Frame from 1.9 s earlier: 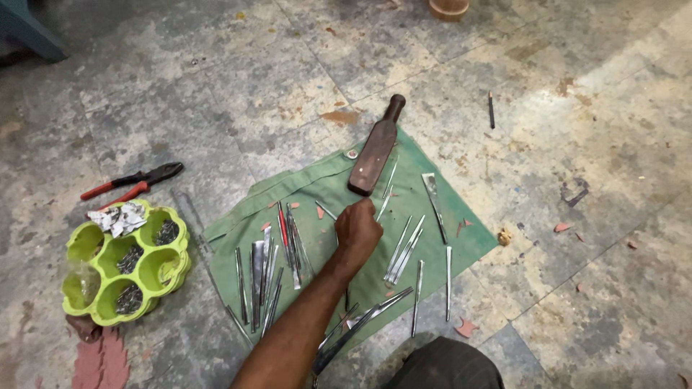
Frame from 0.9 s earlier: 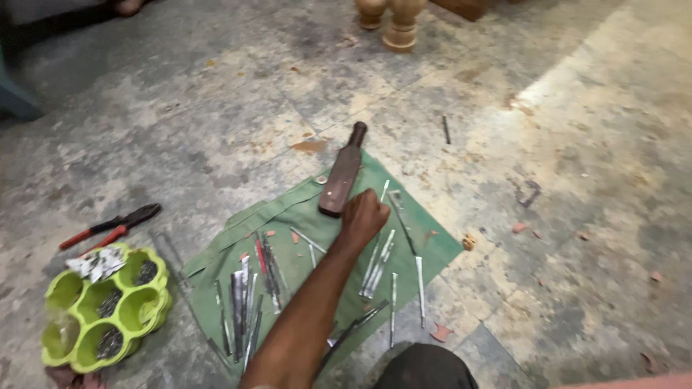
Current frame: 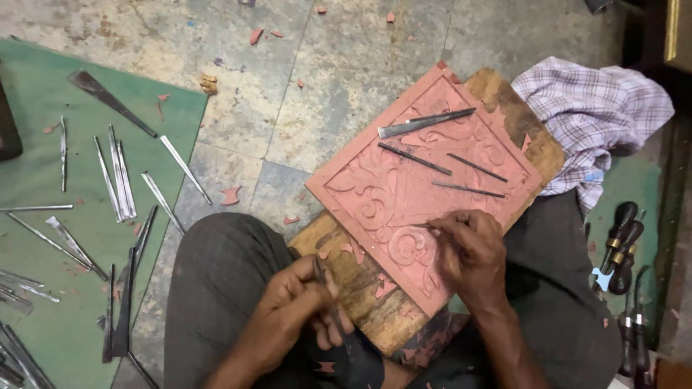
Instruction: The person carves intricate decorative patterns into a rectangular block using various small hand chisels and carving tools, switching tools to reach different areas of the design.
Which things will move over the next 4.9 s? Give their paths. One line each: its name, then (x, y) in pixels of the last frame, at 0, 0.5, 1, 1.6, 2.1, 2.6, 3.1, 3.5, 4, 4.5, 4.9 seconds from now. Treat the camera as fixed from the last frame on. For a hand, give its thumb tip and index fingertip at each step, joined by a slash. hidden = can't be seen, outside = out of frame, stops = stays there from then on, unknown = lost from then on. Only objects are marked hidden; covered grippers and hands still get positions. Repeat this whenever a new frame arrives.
thin steel chisel with bright tip: (330, 300) (366, 253) (358, 223) (348, 185) (376, 203) (375, 205) (371, 208) (387, 245) (353, 209) (383, 270) (396, 269)
thin dark carving chisel: (424, 225) (459, 228) stops
left hand: (331, 296)/(329, 295) (366, 275)/(371, 276) (386, 319)/(395, 286) (365, 203)/(362, 208) (385, 207)/(373, 207) (381, 211)/(377, 206) (377, 209)/(377, 211) (383, 240)/(390, 238) (357, 216)/(360, 208) (388, 289)/(395, 284) (386, 348)/(392, 338)
right hand: (439, 233)/(435, 223) (372, 324)/(379, 273) (407, 307)/(411, 300) (451, 268)/(459, 254) (444, 261)/(452, 252) (442, 258)/(449, 251) (440, 255)/(447, 250) (439, 255)/(445, 249) (439, 256)/(445, 250) (446, 260)/(453, 248) (384, 358)/(388, 316)

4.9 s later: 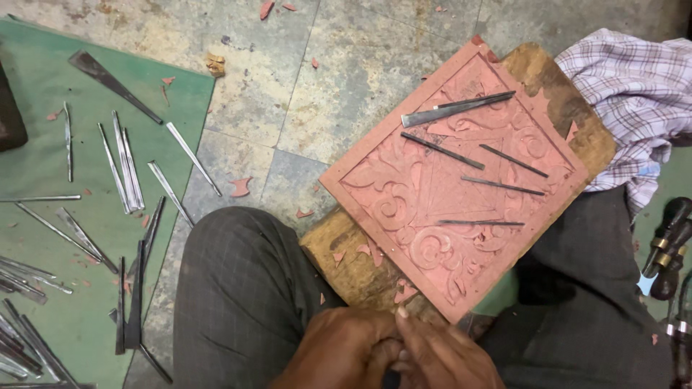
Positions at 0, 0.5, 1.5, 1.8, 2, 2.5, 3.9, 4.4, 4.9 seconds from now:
thin steel chisel with bright tip: (405, 270) (430, 267) (422, 250) (432, 258) (422, 255) hidden (449, 184) stops
slim dark steel chisel: (503, 186) (503, 186) (503, 186) (503, 186) (503, 186) (503, 186) hidden (390, 211) (389, 217)
left hand: (395, 352)/(402, 342) (417, 271)/(332, 190) (409, 266)/(331, 187) (409, 265)/(330, 188) (408, 265)/(330, 188) (422, 346)/(426, 306) (436, 162)/(449, 147) (405, 209)/(395, 217) (403, 214)/(395, 222)
right hand: (393, 360)/(399, 316) (440, 292)/(440, 268) (428, 271)/(429, 258) (443, 275)/(444, 259) (426, 272)/(428, 259) (438, 325)/(441, 317) (465, 306)/(482, 307) (445, 310)/(469, 308) (444, 303)/(468, 306)

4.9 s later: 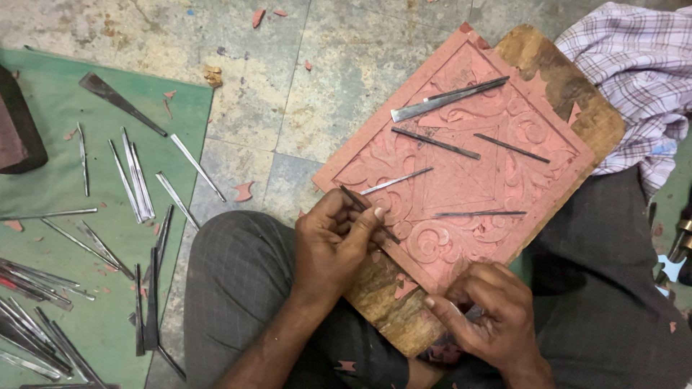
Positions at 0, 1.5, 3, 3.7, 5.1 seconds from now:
thin dark carving chisel: (480, 213) (480, 213) (480, 213) hidden (414, 236)
slim dark steel chisel: (370, 214) (360, 229) (468, 168) (469, 159) (469, 159)
left hand: (380, 210)/(373, 219) (367, 226)/(363, 229) (445, 186)/(442, 185) (485, 198)/(498, 189) (418, 264)/(415, 256)

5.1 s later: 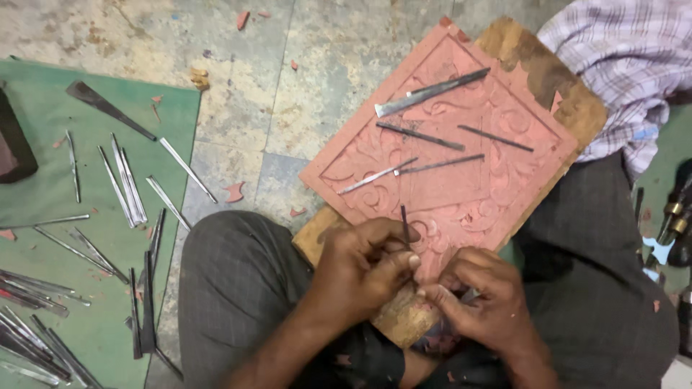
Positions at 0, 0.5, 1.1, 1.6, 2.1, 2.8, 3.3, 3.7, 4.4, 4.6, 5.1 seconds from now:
thin dark carving chisel: (407, 232) (360, 209) (439, 279) hidden hidden (390, 121) (389, 130) stops
dark-handled chisel with brass ferrule: hidden hidden outside outside outside (609, 275) (610, 281) (556, 289) (456, 303) (465, 309) (458, 307)
left hand: (411, 260)/(409, 253) (373, 216)/(371, 215) (442, 303)/(436, 306) (443, 337)/(443, 326) (299, 175)/(296, 164) (348, 140)/(336, 125) (300, 143)/(281, 133) (397, 206)/(377, 184) (418, 257)/(292, 189) (415, 263)/(288, 190) (413, 268)/(288, 192)
right hand: (424, 288)/(452, 292) (633, 293)/(622, 304) (564, 267)/(568, 268) (575, 265)/(581, 265) (681, 293)/(687, 289) (567, 284)/(570, 271) (558, 283)/(566, 270) (567, 282)/(571, 266) (478, 339)/(478, 305) (487, 348)/(480, 317) (484, 342)/(479, 318)

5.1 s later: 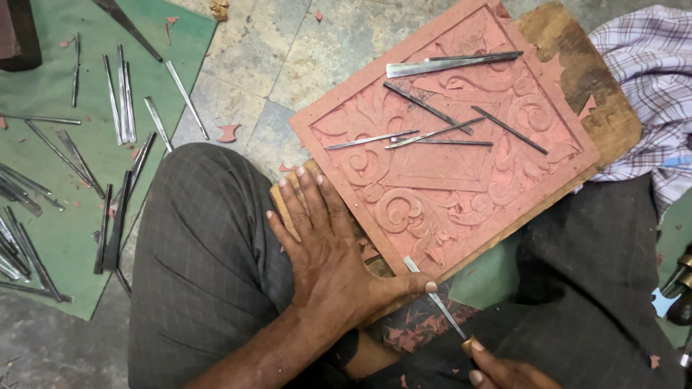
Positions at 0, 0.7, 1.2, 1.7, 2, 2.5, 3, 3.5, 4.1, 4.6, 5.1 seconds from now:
dark-handled chisel with brass ferrule: (463, 336) (444, 329) (496, 329) (452, 338) (454, 337) (459, 327) (451, 340) (451, 342) (488, 337) (416, 352) (416, 353)
left hand: (428, 287)/(312, 178) (419, 272)/(314, 180) (415, 274)/(324, 172) (426, 286)/(311, 181) (430, 285)/(312, 182) (414, 269)/(323, 179) (428, 286)/(313, 185) (424, 275)/(309, 182) (415, 273)/(309, 180) (416, 302)/(318, 172) (421, 295)/(320, 168)
right hand: (474, 372)/(474, 346) (454, 347)/(455, 323) (488, 357)/(494, 327) (462, 367)/(466, 343) (466, 367)/(468, 342) (465, 358)/(470, 325) (461, 369)/(466, 342) (462, 376)/(466, 348) (493, 374)/(508, 338) (417, 388)/(431, 350) (411, 386)/(424, 351)

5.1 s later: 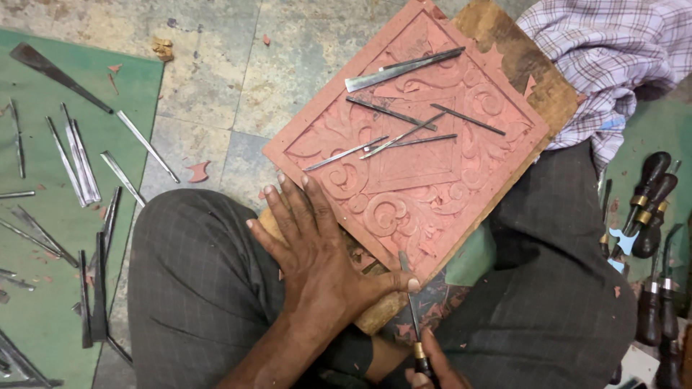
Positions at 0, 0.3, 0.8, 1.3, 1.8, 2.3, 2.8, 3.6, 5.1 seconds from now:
dark-handled chisel with brass ferrule: (417, 339) (407, 331) (406, 332) (397, 322) (399, 317) (423, 329) (431, 323) (430, 318) (440, 312)
left hand: (414, 284)/(303, 182) (408, 275)/(304, 180) (407, 278)/(304, 183) (405, 270)/(304, 180) (406, 266)/(304, 180) (357, 213)/(329, 186) (417, 271)/(295, 195) stops
right hand: (417, 373)/(424, 337) (404, 363)/(415, 326) (406, 365)/(414, 328) (389, 354)/(408, 314) (394, 345)/(413, 302) (432, 368)/(429, 333) (443, 356)/(434, 319) (438, 345)/(436, 308) (455, 347)/(444, 310)

